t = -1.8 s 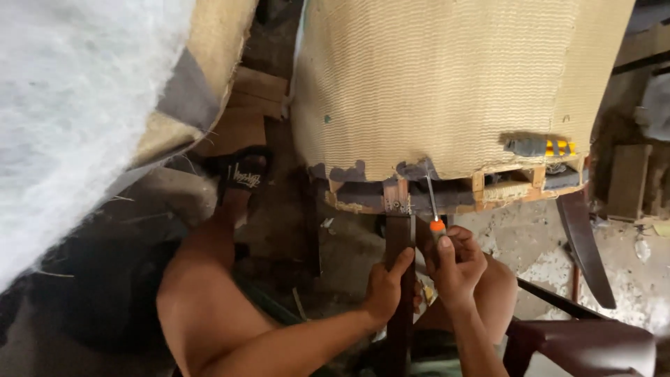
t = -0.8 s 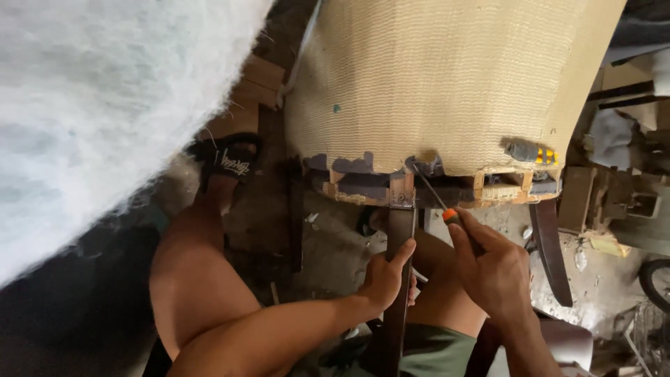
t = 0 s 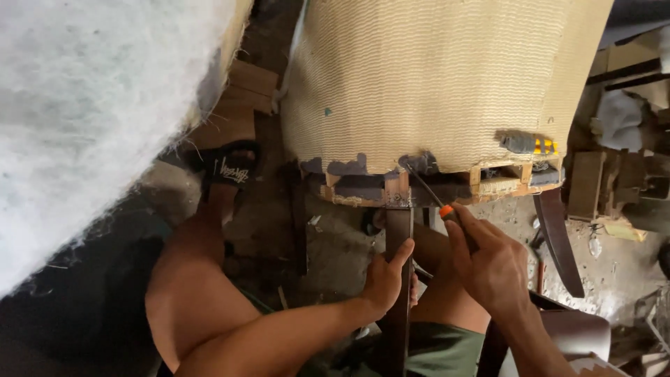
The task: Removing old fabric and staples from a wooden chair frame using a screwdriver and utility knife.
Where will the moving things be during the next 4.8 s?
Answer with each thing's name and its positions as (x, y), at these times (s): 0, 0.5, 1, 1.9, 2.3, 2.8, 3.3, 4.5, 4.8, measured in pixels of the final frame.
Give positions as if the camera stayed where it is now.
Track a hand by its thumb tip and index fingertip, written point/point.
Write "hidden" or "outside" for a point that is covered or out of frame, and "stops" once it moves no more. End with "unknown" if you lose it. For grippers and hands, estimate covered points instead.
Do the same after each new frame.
orange-handled screwdriver: (447, 213) (459, 206) (461, 206) (456, 209) (523, 190) (483, 222) (458, 217) (445, 222) (478, 213)
wooden chair with beige woven back: (434, 111) (433, 111) (437, 110) (435, 112) (446, 118) stops
dark grey fabric scrap: (419, 163) (419, 163) (419, 163) (419, 163) (419, 163) (414, 169) (408, 163) (415, 174) (413, 182)
left hand: (413, 236)/(411, 285) (413, 237)/(411, 286) (411, 238)/(409, 281) (409, 237)/(408, 280) (396, 228)/(384, 243) (429, 169)/(424, 162) (420, 163)/(416, 155) (408, 179)/(413, 172) (396, 182)/(404, 183)
right hand: (449, 226)/(454, 205) (459, 220)/(465, 212) (466, 220)/(467, 204) (458, 225)/(461, 200) (525, 211)/(523, 198) (485, 238)/(494, 221) (458, 239)/(465, 219) (459, 232)/(441, 242) (491, 234)/(495, 215)

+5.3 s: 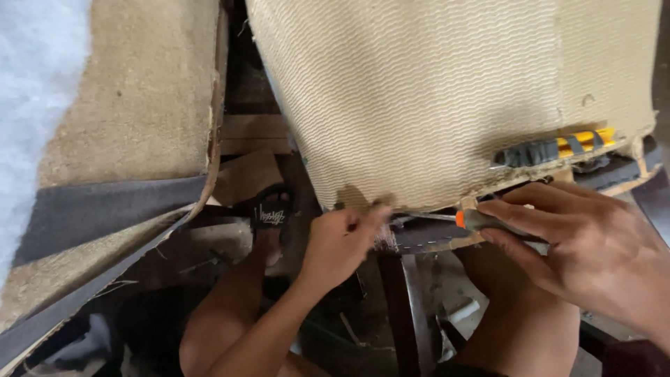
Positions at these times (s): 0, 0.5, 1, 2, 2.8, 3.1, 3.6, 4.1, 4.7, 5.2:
orange-handled screwdriver: (463, 219) (466, 225) (450, 200) (414, 159) (485, 256) (480, 271) (458, 246) (459, 251) (444, 251) (434, 251)
wooden chair with beige woven back: (455, 131) (455, 131) (455, 131) (455, 131) (455, 131) (455, 131) (455, 131) (455, 131) (455, 131) (436, 110)
dark grey fabric scrap: (396, 218) (391, 219) (399, 217) (399, 209) (405, 205) (403, 206) (389, 206) (402, 202) (395, 211) (395, 211)
left hand: (381, 214)/(365, 251) (396, 226)/(390, 257) (399, 213)/(389, 256) (350, 216)/(359, 219) (390, 208)/(395, 198) (386, 195)/(387, 205) (382, 186)/(376, 210) (377, 196)/(390, 198) (382, 191)/(375, 201) (433, 305)/(439, 326)
right hand: (491, 234)/(481, 207) (490, 243)/(485, 215) (450, 201)/(472, 213) (398, 156)/(464, 125) (505, 291)/(509, 249) (496, 299)/(499, 263) (469, 273)/(475, 239) (470, 276)/(475, 246) (448, 277)/(452, 252) (427, 265)/(443, 234)

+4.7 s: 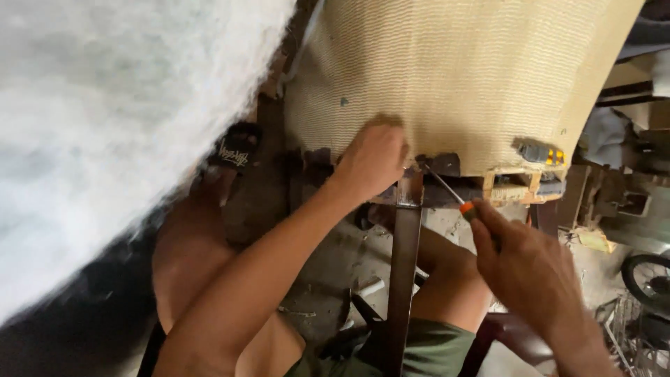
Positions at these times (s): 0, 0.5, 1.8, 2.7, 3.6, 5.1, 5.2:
orange-handled screwdriver: (467, 208) (479, 201) (467, 207) (444, 209) (439, 214) (452, 271) (450, 270)
wooden chair with beige woven back: (450, 107) (451, 106) (448, 114) (452, 101) (463, 97) (519, 119) (519, 119)
left hand: (405, 154)/(396, 161) (433, 254)/(422, 275) (424, 278)/(423, 288) (423, 265)/(415, 291) (385, 236)/(415, 277) (438, 225)/(441, 176) (451, 218)/(449, 182)
right hand: (471, 227)/(467, 212) (483, 208)/(479, 192) (457, 230)/(469, 220) (433, 229)/(446, 209) (449, 224)/(430, 248) (456, 283)/(449, 276) (456, 281)/(448, 276)

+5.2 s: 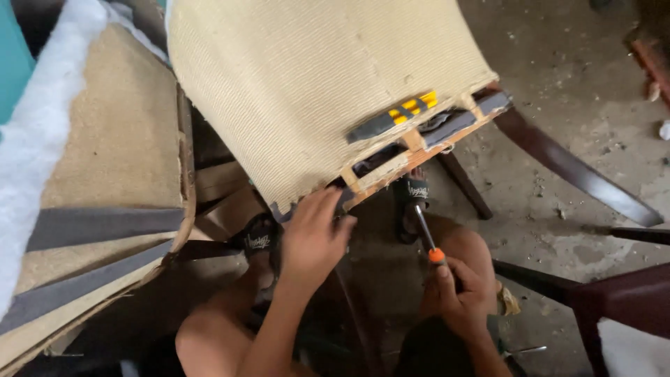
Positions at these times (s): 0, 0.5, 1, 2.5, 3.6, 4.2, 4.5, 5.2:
orange-handled screwdriver: (437, 257) (448, 254) (412, 259) (343, 316) (349, 296) stops
yellow and grey utility knife: (394, 116) (394, 116) (394, 116) (337, 145) (316, 184) (299, 206) stops
wooden chair with beige woven back: (335, 94) (335, 94) (335, 94) (317, 98) (281, 120) (279, 119) (275, 125) (276, 126)
left hand: (345, 221)/(328, 192) (331, 197)/(321, 218) (336, 263)/(334, 249) (361, 314)/(336, 319) (362, 303)/(346, 301) (360, 298)/(346, 297) (355, 306)/(344, 302) (354, 302)/(342, 299)
right hand: (445, 267)/(441, 263) (455, 265)/(447, 260) (425, 283)/(417, 264) (326, 150)/(337, 160) (318, 195)/(323, 180) (304, 220)/(304, 199) stops

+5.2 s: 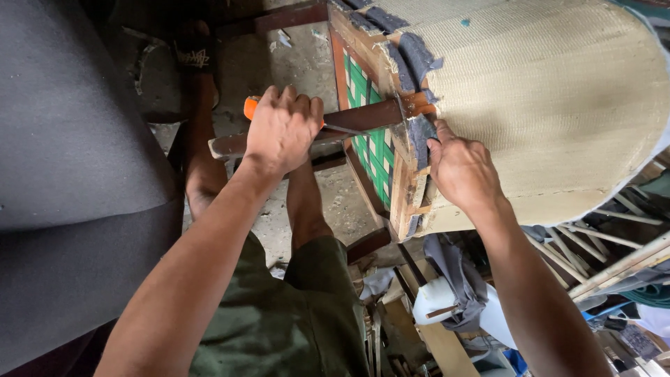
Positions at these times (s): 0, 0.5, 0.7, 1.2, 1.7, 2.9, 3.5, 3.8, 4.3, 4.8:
yellow and grey utility knife: (433, 128) (431, 130) (432, 132) (433, 159) (431, 178) (432, 171) (433, 137) (430, 131) (427, 130) (441, 153)
left hand: (298, 127)/(307, 117) (300, 125)/(306, 115) (301, 125)/(307, 117) (295, 129)/(302, 106) (296, 139)/(299, 100) (294, 131)/(298, 108) (289, 135)/(298, 117) stops
right hand: (430, 147)/(433, 131) (428, 153)/(432, 146) (428, 158)/(434, 161) (429, 171)/(441, 145) (430, 192)/(439, 170) (427, 184)/(440, 157) (428, 153)/(431, 134) (424, 149)/(428, 132) (424, 144)/(431, 130) (438, 171)/(444, 149)

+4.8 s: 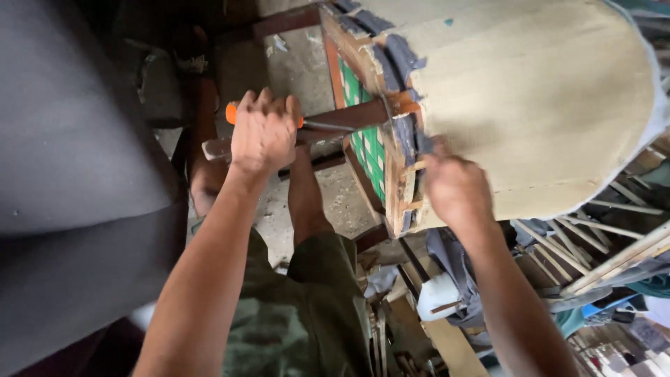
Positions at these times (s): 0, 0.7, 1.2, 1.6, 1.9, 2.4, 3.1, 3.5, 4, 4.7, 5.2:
yellow and grey utility knife: (426, 148) (419, 177) (440, 185) (426, 131) (436, 132) (415, 148) (419, 110) (412, 119) (415, 144) (447, 170) (408, 134)
wooden chair with beige woven back: (484, 111) (487, 124) (489, 112) (482, 114) (481, 110) (482, 112) (484, 105) (479, 106) (486, 108) (484, 116) (480, 116)
left hand: (284, 137)/(287, 117) (280, 124)/(285, 118) (280, 122)/(287, 116) (278, 121)/(285, 116) (288, 135)/(285, 113) (284, 133)/(285, 116) (293, 144)/(282, 111) (283, 133)/(281, 112) (289, 133)/(283, 113) (288, 133)/(283, 120) (275, 120)/(281, 112)
right hand: (423, 165)/(430, 144) (417, 187)/(422, 167) (409, 184)/(430, 178) (409, 136)/(425, 155) (413, 140)/(438, 121) (404, 154)/(410, 160) (398, 127)/(414, 137) (409, 130)/(422, 138) (410, 152)/(415, 159) (422, 171)/(438, 177) (408, 138)/(407, 129)

